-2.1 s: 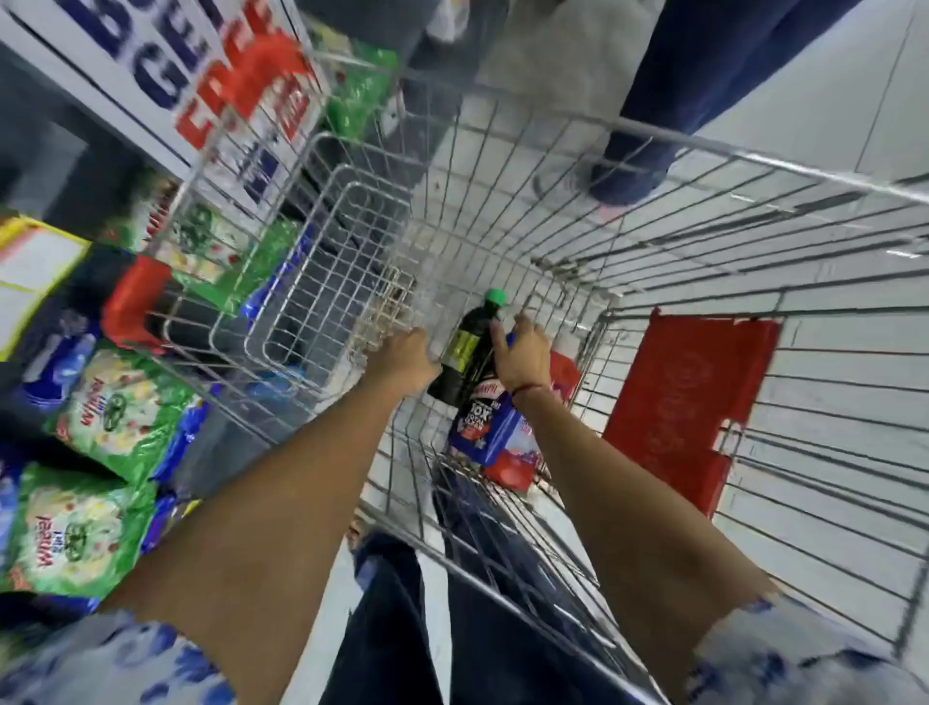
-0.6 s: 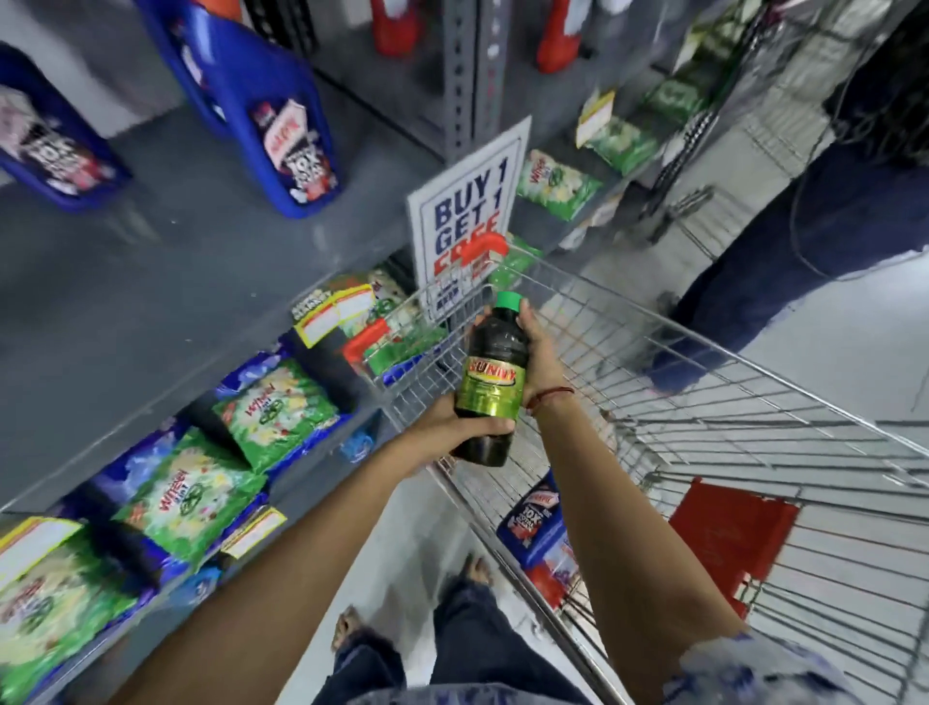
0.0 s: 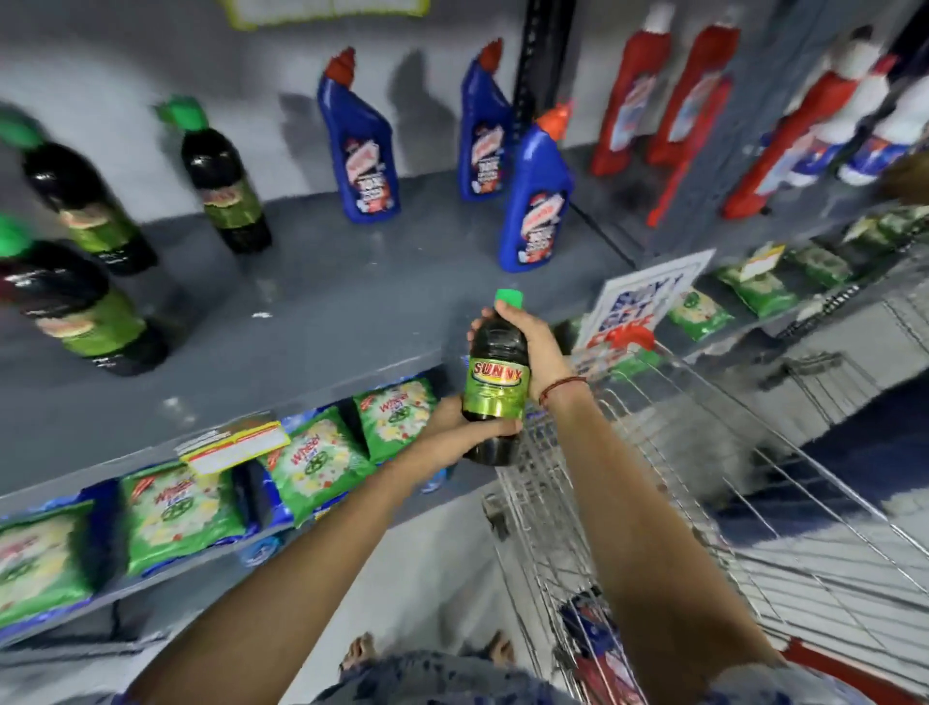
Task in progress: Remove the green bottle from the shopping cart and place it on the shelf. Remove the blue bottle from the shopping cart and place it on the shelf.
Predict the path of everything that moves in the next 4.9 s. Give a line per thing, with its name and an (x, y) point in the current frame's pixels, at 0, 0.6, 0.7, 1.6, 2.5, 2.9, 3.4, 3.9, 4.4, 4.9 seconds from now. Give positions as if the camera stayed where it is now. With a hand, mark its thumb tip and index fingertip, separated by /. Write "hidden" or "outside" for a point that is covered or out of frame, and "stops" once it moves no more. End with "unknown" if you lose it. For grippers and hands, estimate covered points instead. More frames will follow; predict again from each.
dark Sunny bottle with green cap and label: (496, 379) (234, 243) (228, 246) (235, 260) stops
blue Harpic bottle with orange cap: (588, 621) (588, 621) (588, 621) (588, 621) (607, 607) (610, 600) (654, 528) (655, 454) (583, 377) (318, 325)
left hand: (518, 429)/(513, 411) (293, 297)/(248, 268) (291, 300)/(246, 267) (450, 369)/(391, 333) (603, 569)/(595, 567) (654, 563)/(623, 585) (683, 489)/(677, 501) (685, 414)/(680, 417) (602, 332)/(601, 329) (298, 288)/(297, 271)
right hand: (489, 308)/(483, 320) (203, 178)/(217, 173) (196, 186)/(209, 172) (519, 342)/(521, 335) (600, 611)/(628, 631) (584, 599)/(613, 618) (642, 559)/(659, 544) (634, 495)/(647, 471) (563, 429)/(570, 401) (320, 401)/(322, 349)

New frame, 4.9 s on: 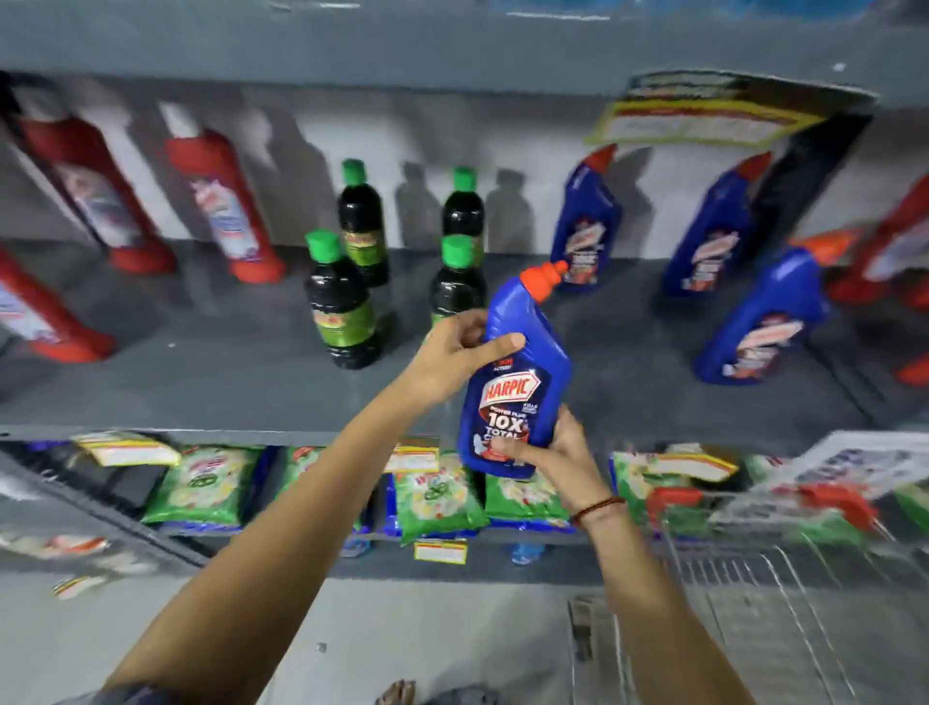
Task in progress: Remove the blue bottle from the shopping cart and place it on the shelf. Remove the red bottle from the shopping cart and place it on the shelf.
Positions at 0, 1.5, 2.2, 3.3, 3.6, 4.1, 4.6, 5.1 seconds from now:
blue Harpic bottle with orange cap: (514, 381) (614, 306) (607, 310) stops
red Harpic bottle with white cap: outside outside outside outside outside outside (891, 655) (567, 436)
left hand: (513, 345)/(518, 330) (616, 286)/(606, 272) (808, 607)/(809, 562) outside outside outside outside (581, 391)/(580, 399)
right hand: (492, 450)/(508, 402) (592, 364)/(617, 319) (815, 695)/(822, 698) outside outside outside (813, 650)/(914, 679) (508, 509)/(538, 467)

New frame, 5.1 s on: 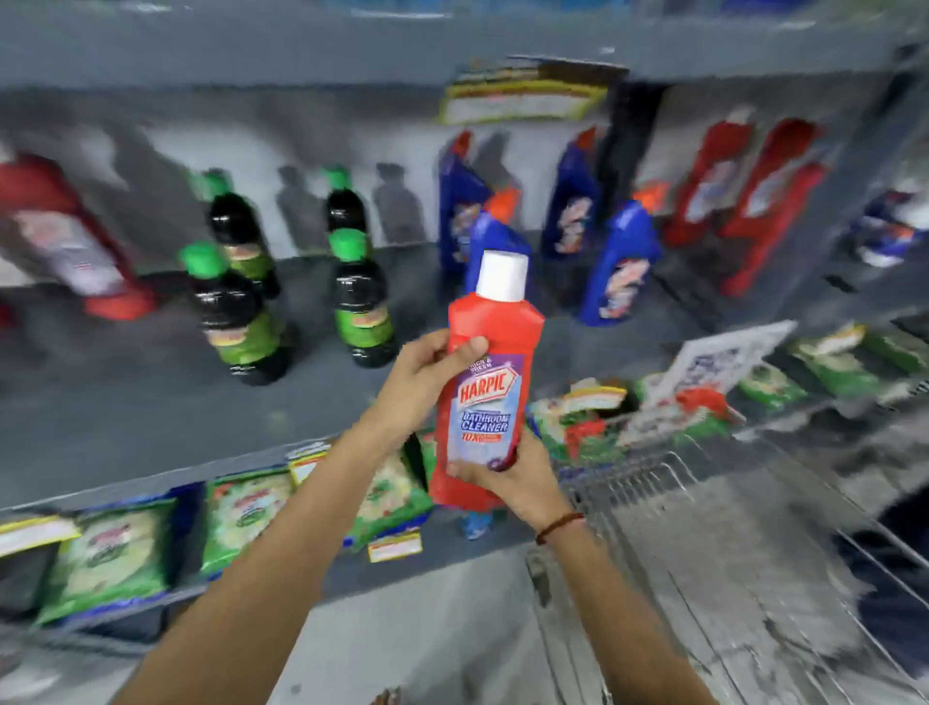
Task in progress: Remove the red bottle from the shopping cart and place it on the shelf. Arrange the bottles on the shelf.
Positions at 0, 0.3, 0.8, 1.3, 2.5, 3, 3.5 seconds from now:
red Harpic bottle with white cap: (485, 392) (178, 381) outside (46, 332) (45, 342) stops
left hand: (487, 347)/(488, 355) (186, 340)/(196, 339) outside/(1, 295) (90, 421)/(79, 389) (366, 374)/(351, 342) (367, 360)/(348, 337) (479, 366)/(462, 329)
right hand: (448, 472)/(467, 428) (219, 469)/(226, 415) (65, 408)/(97, 362) (126, 419)/(132, 382) (389, 370)/(411, 329) (378, 356)/(388, 313) (509, 349)/(535, 311)

